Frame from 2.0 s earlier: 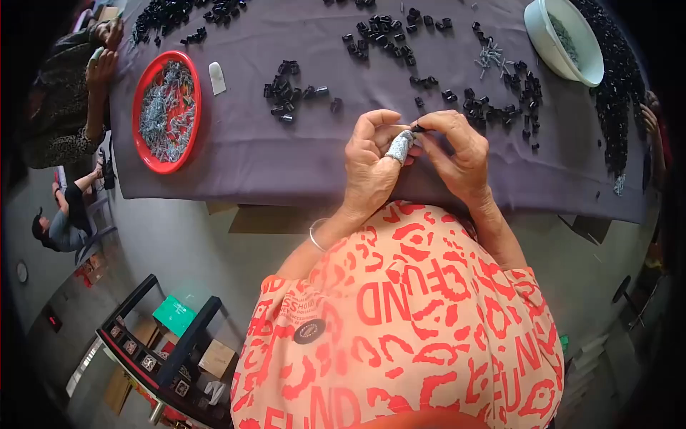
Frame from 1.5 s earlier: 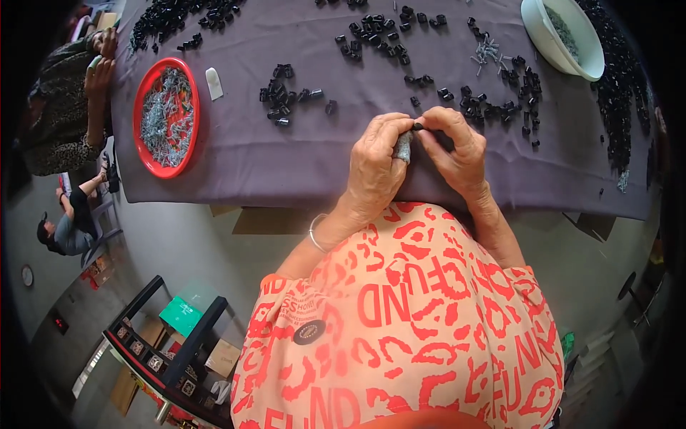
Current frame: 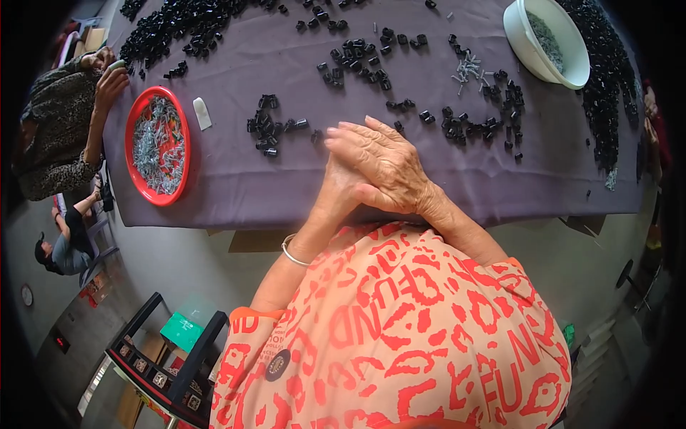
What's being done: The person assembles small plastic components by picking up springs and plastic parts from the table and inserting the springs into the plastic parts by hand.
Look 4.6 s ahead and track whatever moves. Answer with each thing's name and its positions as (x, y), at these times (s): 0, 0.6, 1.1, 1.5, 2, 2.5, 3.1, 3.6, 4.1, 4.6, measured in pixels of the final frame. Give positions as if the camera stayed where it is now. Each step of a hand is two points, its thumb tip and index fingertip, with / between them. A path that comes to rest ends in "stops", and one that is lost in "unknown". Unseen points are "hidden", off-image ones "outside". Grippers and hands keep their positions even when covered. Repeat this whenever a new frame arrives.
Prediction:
small black plastic insert: (399, 127) (399, 127) (399, 127) (404, 120) (409, 112) (419, 121) (405, 158) (395, 168) (387, 169) (383, 160)
small metal spring: hidden hidden (465, 93) (453, 122) (450, 133) (438, 143) (410, 159) (400, 166) (392, 168) (391, 157)
left hand: (377, 168)/(376, 150) (335, 138)/(337, 129) (381, 135)/(373, 123) (393, 131)/(393, 123) (402, 123)/(398, 107) (407, 126)/(406, 114) (397, 161)/(393, 143) (388, 172)/(386, 153) (383, 173)/(380, 158) (379, 163)/(375, 148)
right hand: (345, 189)/(333, 142) (459, 88)/(468, 89) (466, 98)/(469, 94) (457, 127)/(459, 121) (456, 138)/(459, 133) (444, 146)/(447, 142) (420, 160)/(421, 156) (411, 168)/(411, 163) (404, 170)/(404, 167) (438, 118)/(434, 108)

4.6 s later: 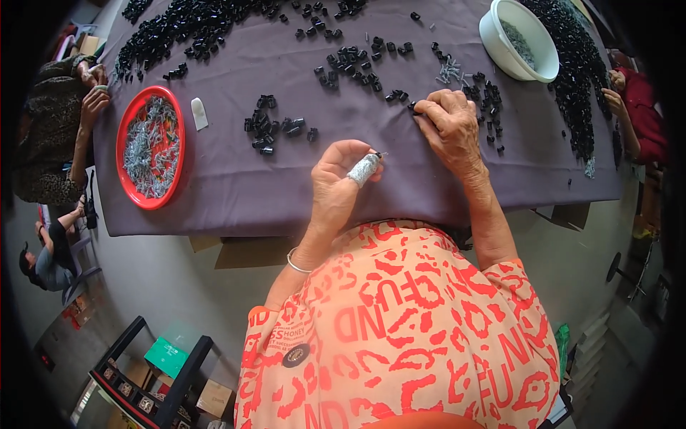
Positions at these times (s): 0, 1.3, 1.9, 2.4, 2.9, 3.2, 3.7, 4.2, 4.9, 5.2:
small black plastic insert: (376, 154) (374, 153) (374, 150) (384, 160) (384, 165) (386, 166) (381, 163) hidden hidden hidden
black plastic shell: hidden hidden (418, 134) (404, 154) (398, 160) (393, 162) (386, 161) (384, 163) hidden hidden
left hand: (371, 159)/(366, 146) (368, 159)/(364, 148) (367, 156)/(363, 145) (381, 171)/(373, 156) (381, 177)/(375, 161) (382, 178)/(375, 162) (373, 177)/(374, 162) (369, 175)/(373, 162) (370, 167)/(371, 162) (370, 163)/(368, 159)
right hand: (423, 118)/(419, 108) (429, 112)/(434, 103) (424, 134)/(417, 123) (409, 160)/(408, 144) (406, 167)/(404, 153) (402, 170)/(400, 158) (394, 168)/(393, 159) (387, 166)/(392, 147) (383, 168)/(379, 151) (380, 169)/(371, 152)

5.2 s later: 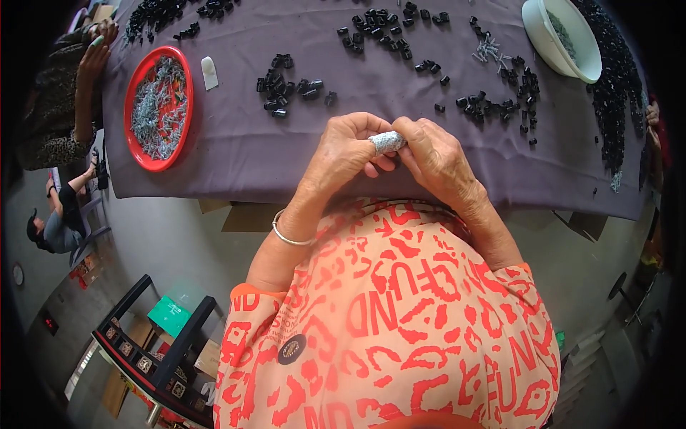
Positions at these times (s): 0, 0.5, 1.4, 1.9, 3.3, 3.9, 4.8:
small black plastic insert: (444, 80) (444, 80) (444, 83) (429, 103) (399, 126) (404, 142) (393, 138)
small metal spring: hidden hidden hidden hidden (458, 82) (408, 141) (397, 142)
left hand: (394, 138)/(392, 133) (395, 150)/(383, 126) (315, 98)/(314, 88) (404, 118)/(408, 107) (383, 132)/(387, 131) (395, 151)/(396, 138) (387, 144)/(388, 138)
right hand: (404, 145)/(396, 126) (353, 170)/(341, 121) (456, 89)/(453, 77) (436, 108)/(438, 101) (467, 81)/(469, 78) (420, 144)/(422, 139) (407, 147)/(407, 139)

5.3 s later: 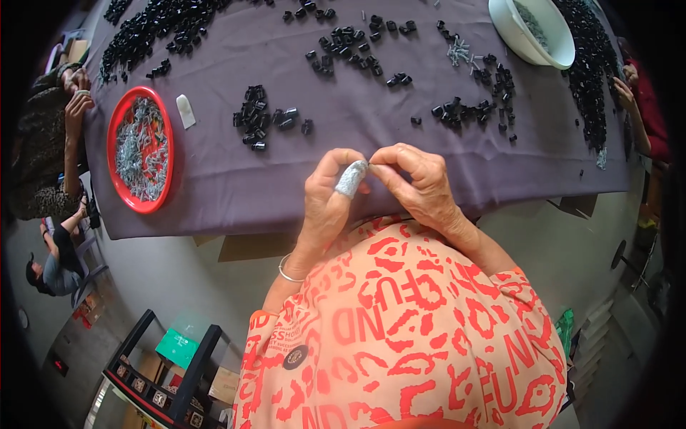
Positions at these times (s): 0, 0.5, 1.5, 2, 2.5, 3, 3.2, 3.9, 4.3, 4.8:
small black plastic insert: (366, 163) (362, 153) (367, 153) (373, 164) (380, 169) (378, 170) hidden hidden hidden hidden
small metal spring: (370, 164) (369, 151) (375, 150) (382, 162) hidden hidden hidden hidden hidden hidden
black plastic shell: hidden (434, 110) (416, 136) (394, 161) (388, 167) (385, 168) (385, 167) (380, 152) hidden hidden
left hand: (359, 167)/(362, 161) (354, 158)/(358, 153) (357, 159)/(359, 151) (365, 169)/(366, 162) (371, 176)/(369, 168) (370, 175)/(369, 170) (373, 175)/(371, 169) (364, 164)/(365, 152) (353, 160)/(359, 148) (369, 157)/(369, 153)
right hand: (379, 166)/(379, 159) (440, 117)/(440, 104) (418, 144)/(417, 127) (400, 170)/(401, 158) (396, 175)/(397, 165) (394, 174)/(393, 166) (394, 173)/(393, 166) (388, 155)/(389, 135) (384, 158)/(367, 141) (383, 159)/(362, 138)

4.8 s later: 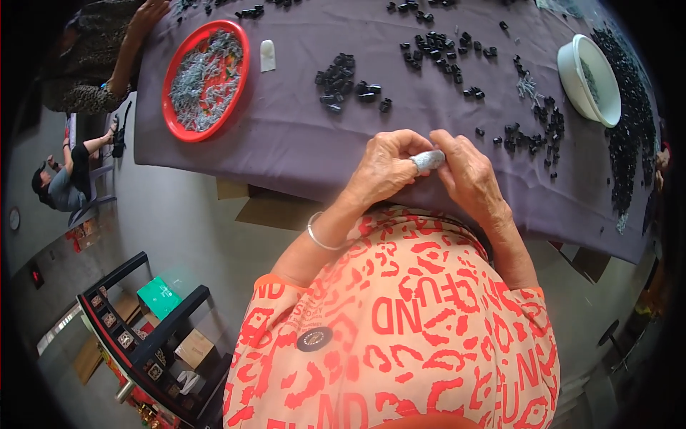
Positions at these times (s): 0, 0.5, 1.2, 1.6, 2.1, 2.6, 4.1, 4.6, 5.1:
left hand: (432, 153)/(431, 152) (422, 158)/(423, 153) (426, 158)/(424, 142) (400, 150)/(404, 145) (403, 147)/(404, 138) (426, 153)/(426, 151) (425, 137)/(437, 127) (424, 126)/(434, 113) (452, 98)/(472, 88)
right hand: (442, 160)/(434, 132) (410, 163)/(404, 127) (391, 162)/(383, 118) (382, 164)/(381, 113) (376, 164)/(372, 119) (504, 99)/(507, 94) (517, 95)/(518, 86) (512, 114)/(514, 107) (509, 122)/(514, 119)

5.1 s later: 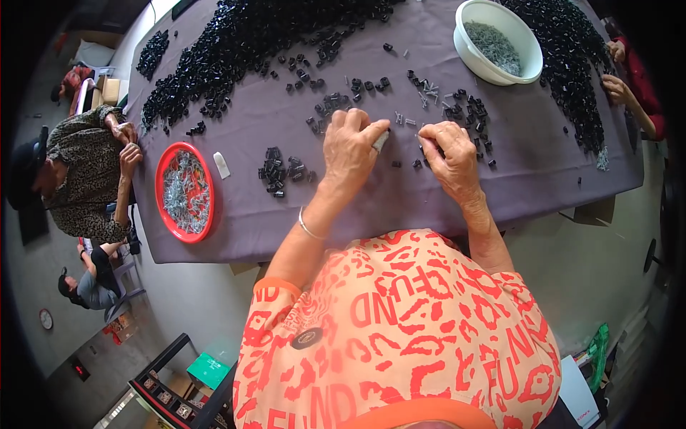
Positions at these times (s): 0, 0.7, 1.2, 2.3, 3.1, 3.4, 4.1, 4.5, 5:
small metal spring: (417, 136) hidden hidden hidden hidden hidden (375, 178) stops
left hand: (370, 140)/(382, 124) (375, 141)/(380, 131) (352, 156)/(354, 145) (346, 167)/(351, 155) (345, 170)/(352, 164) (367, 181)/(373, 172) (366, 187)/(371, 172) (365, 191)/(368, 176) (365, 190)/(371, 181)
right hand: (424, 138)/(426, 134) (418, 154)/(419, 145) (376, 161)/(378, 153) (368, 166)/(371, 160) (363, 169)/(366, 165) (383, 165)/(384, 157) (386, 178)/(383, 174) (381, 182)/(379, 175) (381, 184)/(380, 179)

